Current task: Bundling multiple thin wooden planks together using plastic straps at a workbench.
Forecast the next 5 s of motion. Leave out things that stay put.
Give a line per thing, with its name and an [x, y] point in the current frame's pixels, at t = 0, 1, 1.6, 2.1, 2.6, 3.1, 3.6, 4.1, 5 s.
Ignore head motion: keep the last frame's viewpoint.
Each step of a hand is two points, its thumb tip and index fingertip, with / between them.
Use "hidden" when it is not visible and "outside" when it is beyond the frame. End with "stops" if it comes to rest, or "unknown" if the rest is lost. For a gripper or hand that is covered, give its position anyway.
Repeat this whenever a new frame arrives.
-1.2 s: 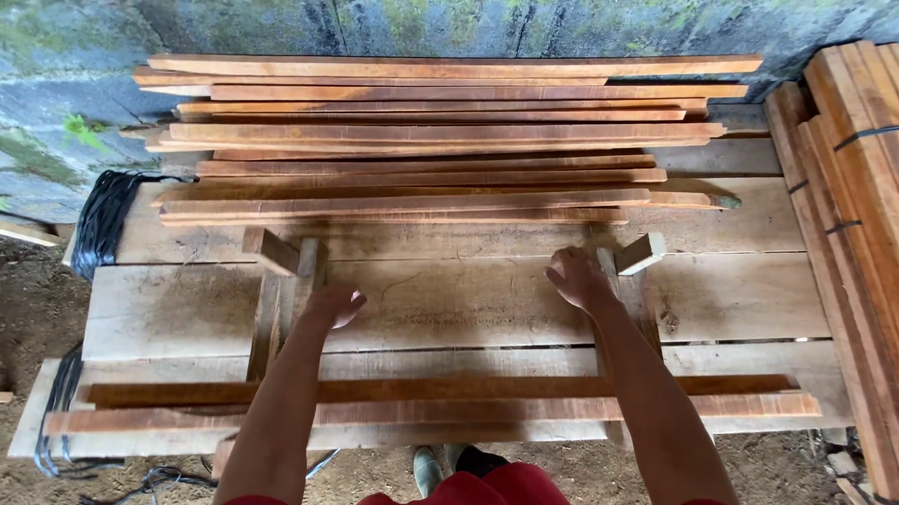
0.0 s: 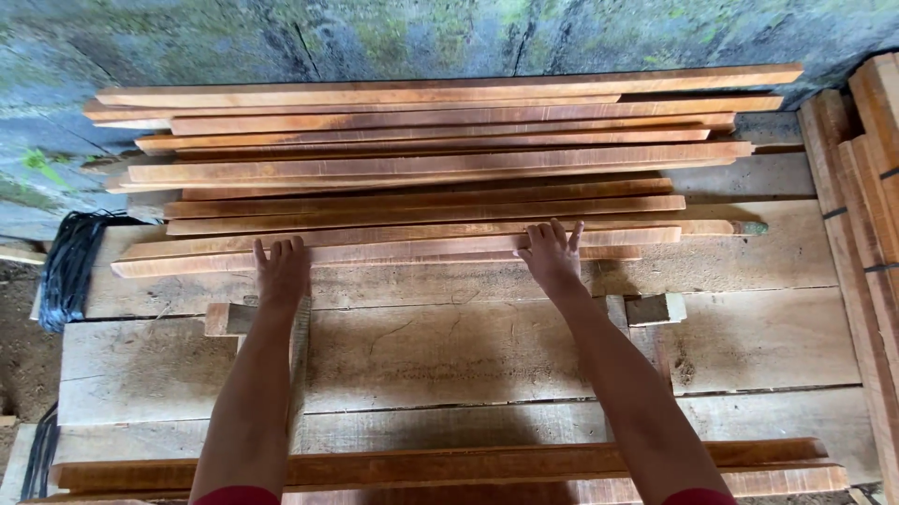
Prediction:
thin reddish-brown wooden plank: [403, 248] [390, 360] [415, 420] [411, 463] [410, 484] [410, 498] [422, 485] [413, 492] [419, 473]
left hand: [302, 275]/[295, 249] [301, 377]/[271, 346] [341, 432]/[322, 408] [329, 470]/[313, 440] [326, 497]/[313, 472] [328, 499]/[312, 476] [322, 490]/[318, 463] [300, 484]/[290, 479] outside/[314, 456]
right hand: [520, 251]/[528, 231] [543, 361]/[563, 329] [533, 429]/[542, 398] [550, 470]/[557, 439] [549, 479]/[557, 456] outside/[565, 474] [569, 480]/[571, 456] [584, 473]/[594, 461] outside/[557, 462]

